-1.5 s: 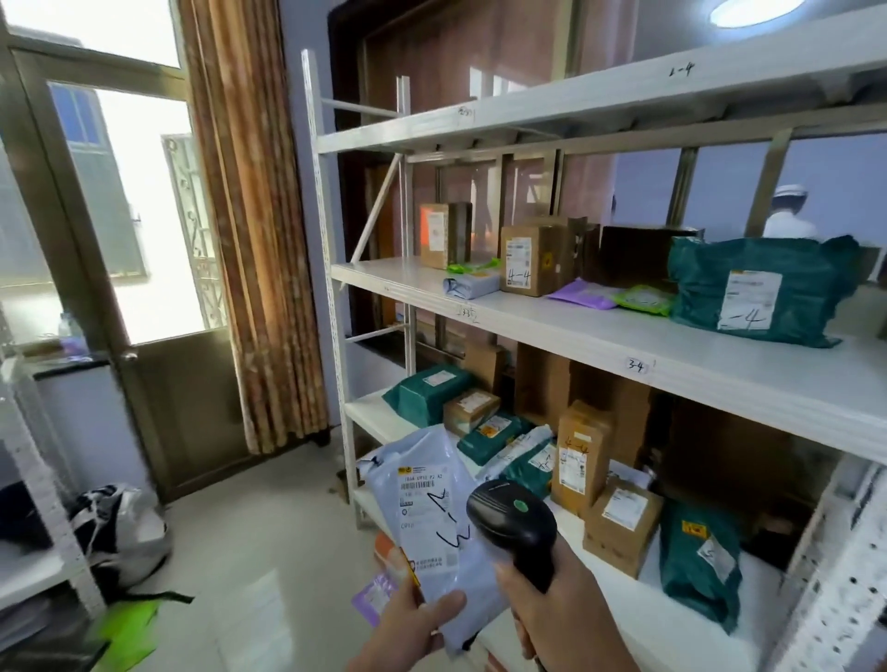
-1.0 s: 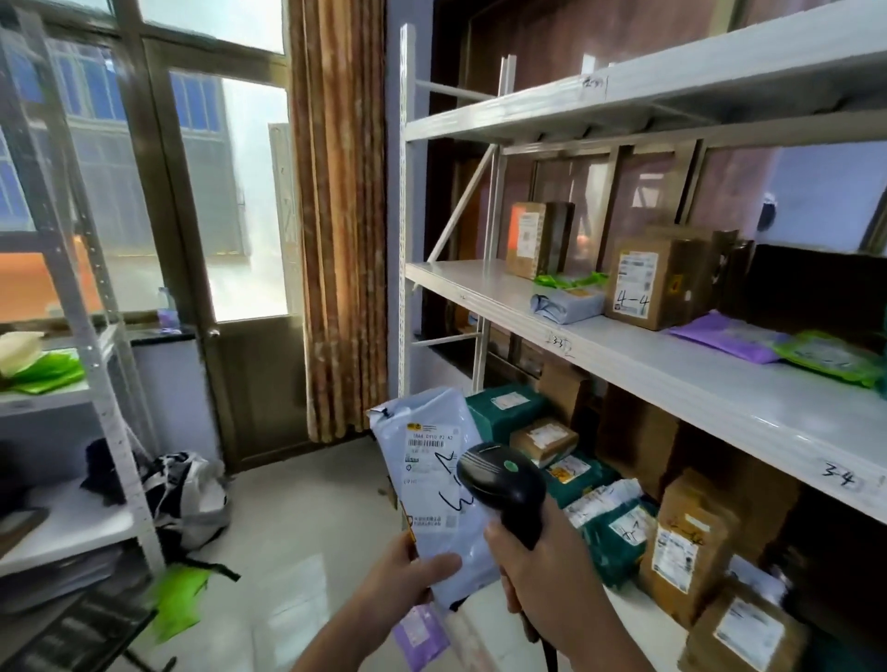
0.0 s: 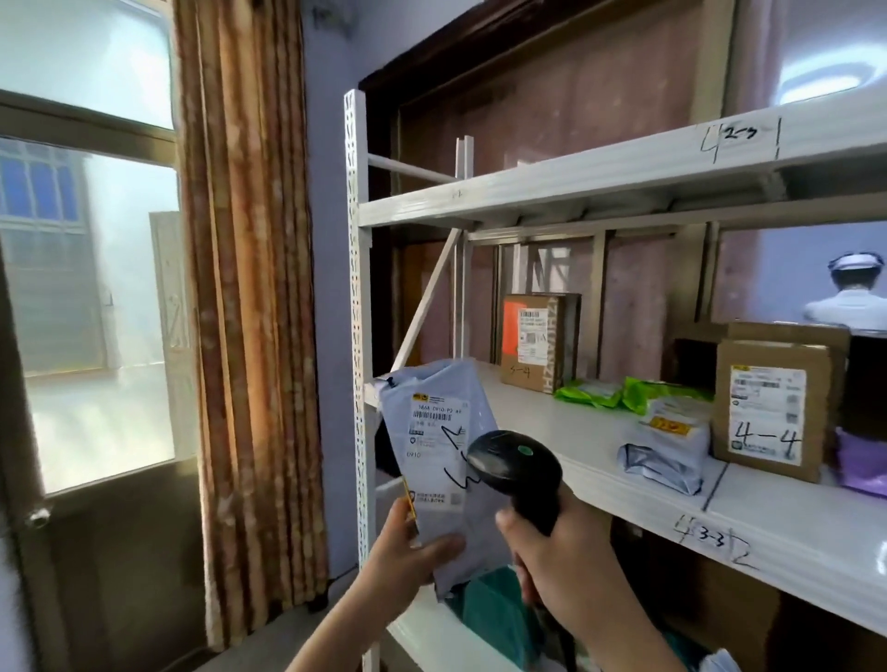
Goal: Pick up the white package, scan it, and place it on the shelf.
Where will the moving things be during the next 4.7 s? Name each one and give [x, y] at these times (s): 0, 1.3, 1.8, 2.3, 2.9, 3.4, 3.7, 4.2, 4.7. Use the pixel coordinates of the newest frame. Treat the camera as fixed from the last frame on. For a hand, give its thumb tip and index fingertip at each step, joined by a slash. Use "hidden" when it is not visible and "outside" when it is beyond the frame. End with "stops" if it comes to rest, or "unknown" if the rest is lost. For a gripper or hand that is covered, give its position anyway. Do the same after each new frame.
white plastic mailer package: [443, 468] [507, 348] [514, 347] [517, 347] [519, 347] [485, 337] [485, 337] hidden hidden
black handheld barcode scanner: [517, 474] [504, 398] [499, 404] [500, 403] [499, 399] [481, 407] [494, 458] outside hidden
left hand: [463, 551]/[440, 507] [487, 379]/[492, 366] [494, 376]/[490, 364] [497, 369]/[494, 360] [491, 371]/[479, 365] [481, 374]/[475, 381] [536, 426]/[557, 409] outside unknown
right hand: [495, 516]/[506, 505] [483, 416]/[495, 406] [480, 419]/[494, 408] [482, 420]/[492, 409] [484, 418]/[487, 413] [465, 428]/[468, 430] [474, 481]/[475, 484] outside unknown

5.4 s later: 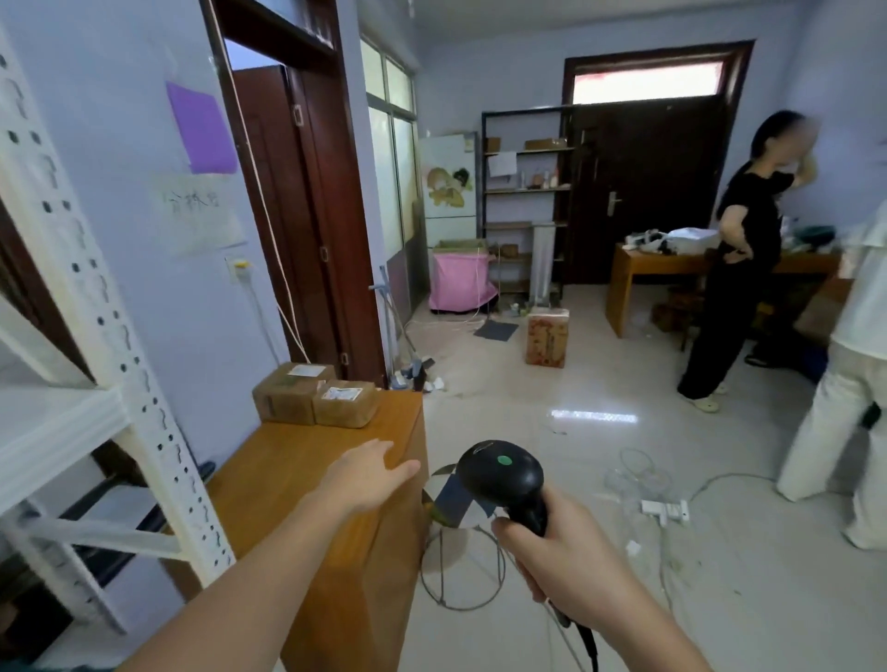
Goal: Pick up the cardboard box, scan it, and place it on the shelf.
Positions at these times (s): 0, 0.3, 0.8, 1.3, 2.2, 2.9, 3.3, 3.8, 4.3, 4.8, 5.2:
black handheld barcode scanner: [503, 482] [488, 374] [460, 310] [427, 297] [378, 342] [367, 349] [366, 325] [374, 325] [374, 325] [367, 332] [366, 329]
small cardboard box marked 3-3: [346, 403] [346, 403] [346, 403] [346, 403] [346, 400] [363, 383] [364, 354] [366, 352] [365, 345] [354, 350] [344, 353]
left hand: [417, 460]/[393, 437] [429, 389]/[407, 378] [421, 330]/[404, 328] [394, 328]/[382, 331] [345, 386]/[337, 417] [370, 375]/[340, 390] [372, 351]/[340, 356] [376, 349]/[342, 357] [377, 346]/[338, 347] [368, 348]/[324, 357] [362, 349]/[314, 360]
right hand: [501, 522]/[504, 517] [484, 399]/[483, 383] [458, 324]/[457, 314] [426, 309]/[425, 303] [378, 349]/[379, 346] [368, 356]/[366, 352] [366, 334]/[368, 332] [374, 333]/[374, 333] [374, 335]/[375, 338] [368, 344]/[367, 343] [370, 341]/[368, 337]

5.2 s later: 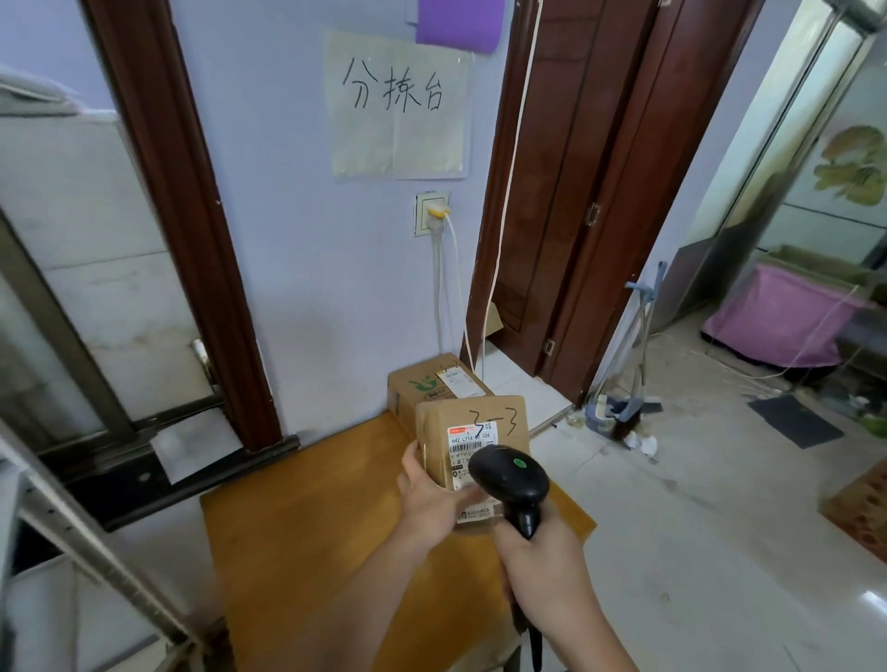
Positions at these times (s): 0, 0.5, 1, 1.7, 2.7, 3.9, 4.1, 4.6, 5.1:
black handheld barcode scanner: [510, 482] [501, 558] outside hidden hidden hidden hidden hidden hidden
small cardboard box marked 3-3: [473, 454] [424, 523] outside hidden hidden hidden hidden hidden hidden
left hand: [495, 487]/[419, 437] [459, 556]/[350, 515] outside unknown
right hand: [498, 524]/[504, 502] [493, 621]/[494, 615] outside unknown

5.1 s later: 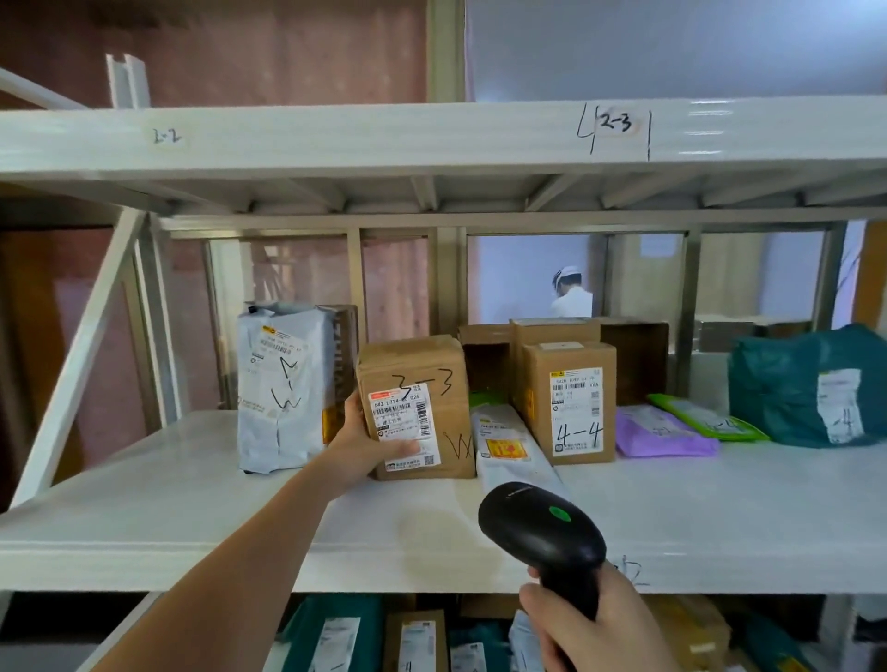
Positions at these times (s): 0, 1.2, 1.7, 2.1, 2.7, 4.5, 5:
black handheld barcode scanner: [545, 535] [618, 612] outside hidden hidden outside outside
left hand: [422, 456]/[373, 395] [386, 435]/[363, 440] outside unknown
right hand: [511, 596]/[523, 566] outside outside unknown

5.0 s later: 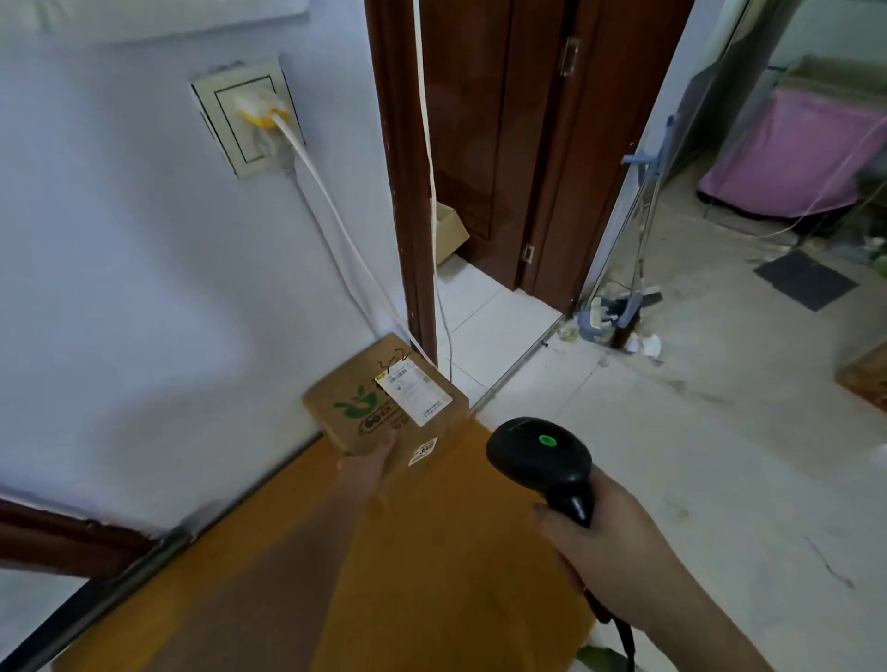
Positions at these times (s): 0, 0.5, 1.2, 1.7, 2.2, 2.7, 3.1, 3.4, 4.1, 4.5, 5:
black handheld barcode scanner: [542, 463] [546, 450] [537, 464] [496, 437] [490, 441] [501, 448] [495, 451] [497, 450] [491, 449] [493, 447] [493, 440]
cardboard box with green logo, marked 3-2: [389, 414] [392, 406] [415, 427] [419, 436] [420, 434] [419, 430] [419, 427] [418, 430] [402, 405] [402, 406] [394, 420]
right hand: [532, 510]/[535, 496] [532, 495]/[540, 490] [523, 506]/[533, 504] [485, 472]/[489, 472] [482, 479]/[484, 475] [494, 489]/[494, 486] [490, 492]/[492, 489] [488, 492]/[491, 488] [481, 490]/[483, 483] stops

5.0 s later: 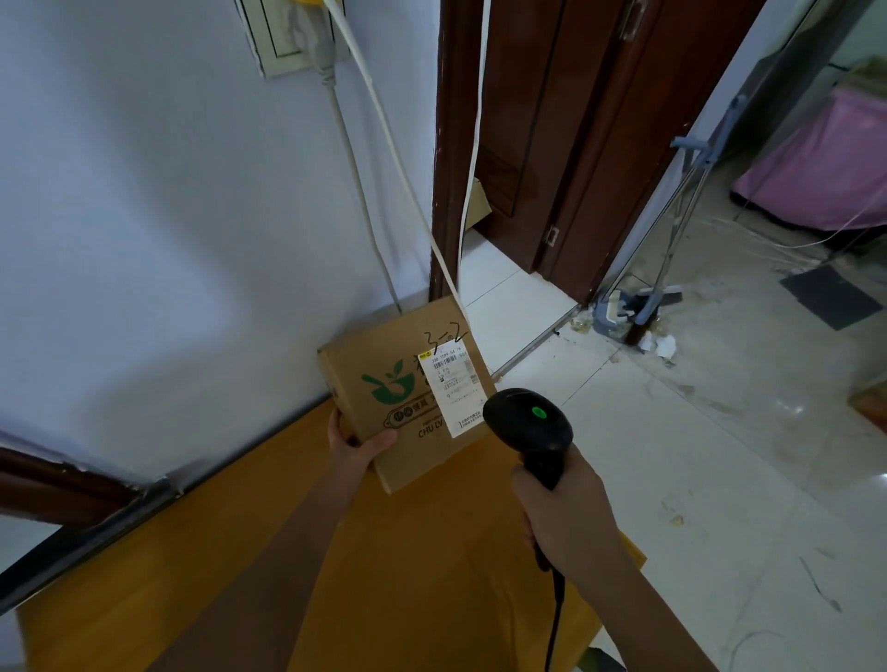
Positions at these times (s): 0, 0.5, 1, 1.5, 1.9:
black handheld barcode scanner: [531, 427] [466, 550] hidden hidden hidden
cardboard box with green logo, marked 3-2: [409, 392] [362, 484] outside hidden hidden
left hand: [403, 438]/[345, 403] [309, 598]/[255, 458] outside unknown
right hand: [514, 475]/[519, 472] [443, 622]/[443, 609] unknown

